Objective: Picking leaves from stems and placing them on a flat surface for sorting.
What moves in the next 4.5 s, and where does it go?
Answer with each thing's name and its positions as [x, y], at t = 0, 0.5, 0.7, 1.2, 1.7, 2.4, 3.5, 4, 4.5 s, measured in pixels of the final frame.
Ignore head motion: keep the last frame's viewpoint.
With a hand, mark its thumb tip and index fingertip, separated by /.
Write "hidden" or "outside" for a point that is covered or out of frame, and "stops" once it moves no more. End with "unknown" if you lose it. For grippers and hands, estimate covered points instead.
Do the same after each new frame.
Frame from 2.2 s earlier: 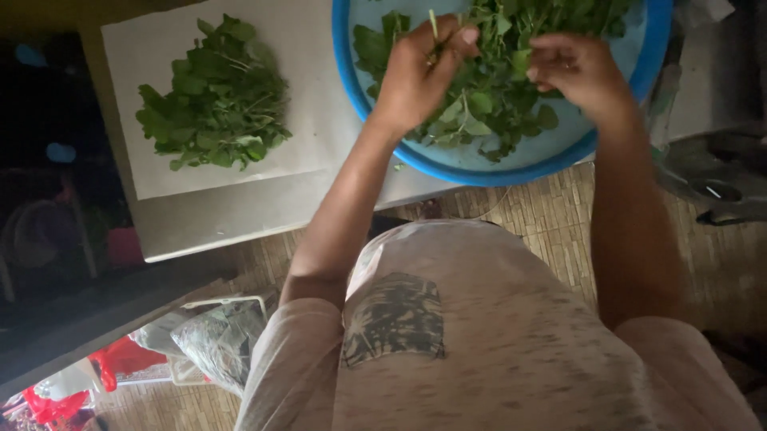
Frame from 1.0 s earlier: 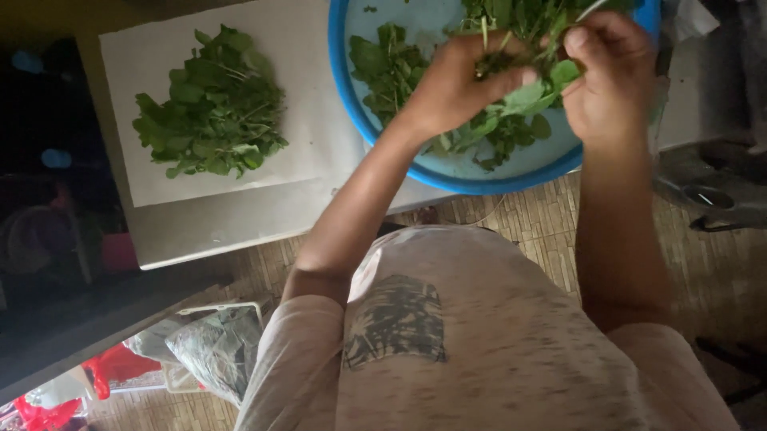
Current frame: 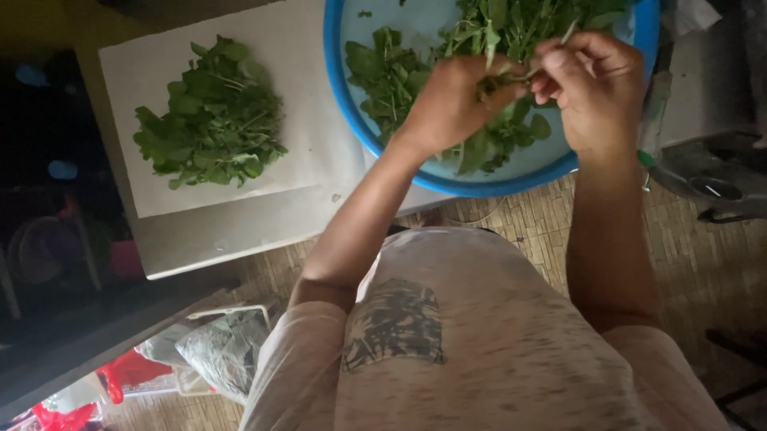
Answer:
bunch of leafy green stems: [489, 105] [480, 126] [477, 124] [474, 96] [469, 99] [504, 142] [415, 105] [430, 86] [393, 89]
knife with green-tipped handle: [654, 114] [661, 99] [663, 137] [555, 157] [549, 149] [668, 89] [651, 104] stops
left hand: [524, 91]/[527, 80] [517, 94]/[514, 87] [514, 82]/[514, 80] [524, 75]/[524, 71] [526, 95]/[529, 90] [529, 138]/[542, 127] [381, 39]/[404, 34] outside/[442, 1] [352, 16]/[364, 33]
right hand: [544, 54]/[542, 55] [652, 101]/[673, 94] [723, 101]/[715, 95] [555, 138]/[553, 84] [544, 115]/[540, 89] [664, 90]/[700, 68] unknown

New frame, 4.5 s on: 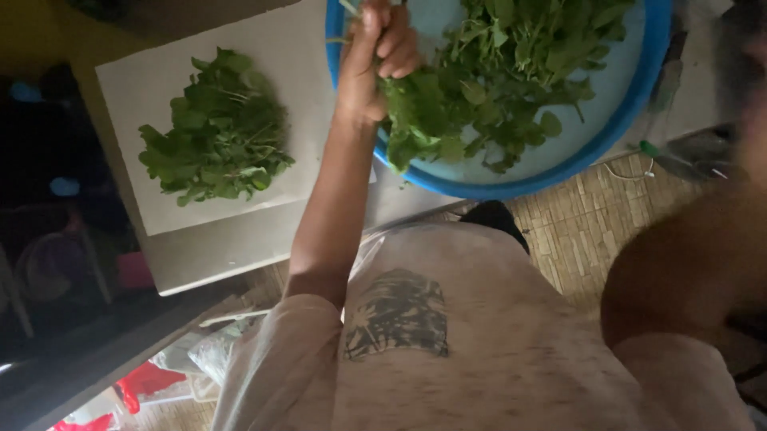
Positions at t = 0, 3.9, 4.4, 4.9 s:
bunch of leafy green stems: [410, 98] hidden [453, 34] [389, 27]
right hand: [762, 69]/[750, 42] [510, 70]/[515, 16] [578, 40]/[510, 98] outside

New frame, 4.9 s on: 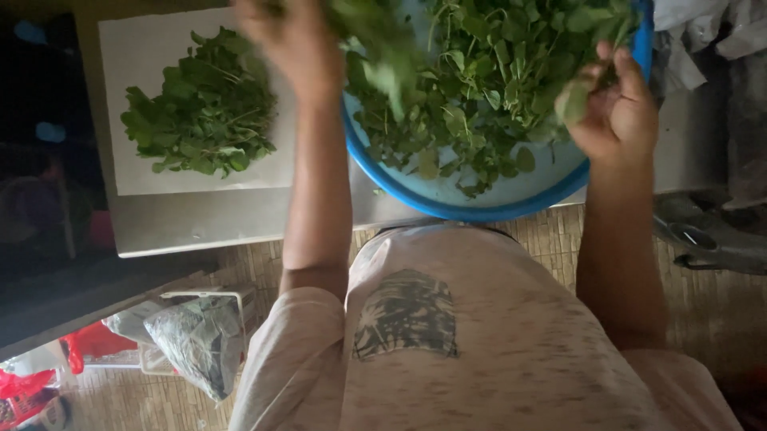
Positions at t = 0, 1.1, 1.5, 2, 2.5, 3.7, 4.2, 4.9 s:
bunch of leafy green stems: [366, 36] [359, 86] [336, 151] [391, 139] [407, 120] [345, 158] [417, 134] [363, 138]
left hand: outside [301, 63]/[315, 45] [280, 96]/[290, 102] [358, 66]/[369, 95] [437, 46]/[436, 40] [335, 91]/[338, 85] [450, 68]/[445, 40] [337, 62]/[351, 57]
right hand: [622, 53]/[606, 51] [465, 76]/[461, 69] outside outside unknown

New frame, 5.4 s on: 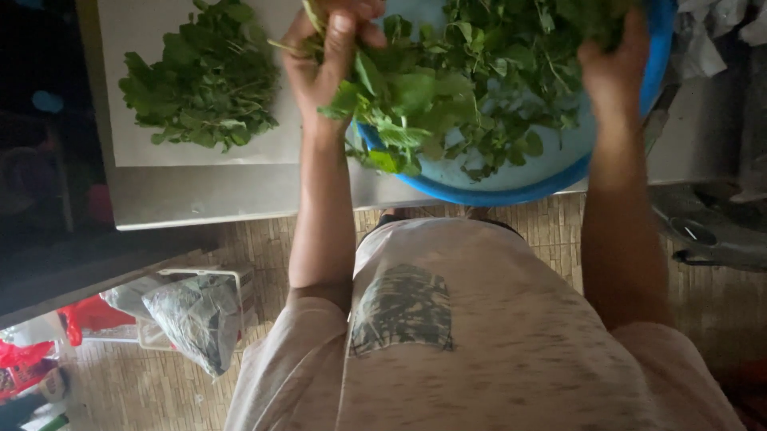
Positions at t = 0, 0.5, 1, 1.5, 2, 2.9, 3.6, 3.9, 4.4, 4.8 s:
bunch of leafy green stems: [383, 102] [389, 92] [402, 90] [425, 86] [519, 88] [371, 85] [356, 99] [373, 92] [373, 92] [352, 94]
left hand: [342, 16]/[365, 19] [345, 6]/[369, 12] [372, 0]/[390, 4] outside/[433, 4] [574, 5]/[555, 13] outside/[344, 11] outside/[348, 14] outside/[361, 4] outside/[358, 10] [303, 2]/[331, 15]
right hand: [588, 45]/[622, 1] [563, 37]/outside [521, 66]/[524, 63] [603, 11]/[609, 4] [559, 37]/[561, 32] [475, 47]/[476, 37] unknown

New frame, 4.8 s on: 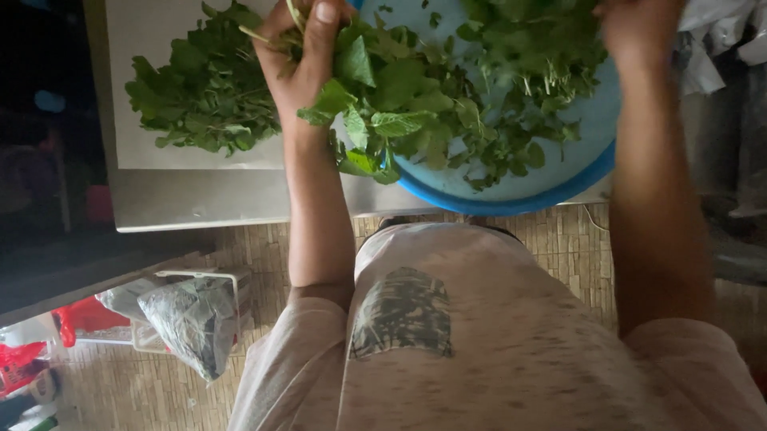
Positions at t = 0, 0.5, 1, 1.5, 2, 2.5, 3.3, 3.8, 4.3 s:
bunch of leafy green stems: [366, 98] [376, 88] [396, 87] [399, 90] [394, 94] [429, 97] [427, 89] [414, 116] [410, 108]
left hand: [323, 7]/[348, 20] outside/[362, 7] outside/[386, 5] outside/[389, 6] outside/[383, 13] [453, 22]/[450, 29] [415, 12]/[396, 41] [483, 45]/[486, 27] [464, 48]/[447, 49]

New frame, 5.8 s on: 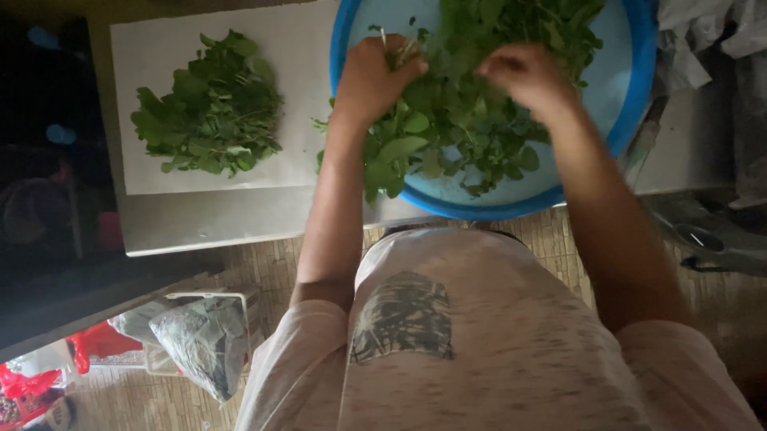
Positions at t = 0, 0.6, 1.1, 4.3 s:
bunch of leafy green stems: [386, 129] [398, 132] [479, 109] [453, 98]
left hand: [424, 63]/[411, 50] [453, 72]/[447, 76] [516, 75]/[521, 29] [484, 8]/outside
right hand: [483, 68]/[480, 73] [534, 38]/[524, 48] [539, 38]/[531, 54] [483, 52]/[475, 37]

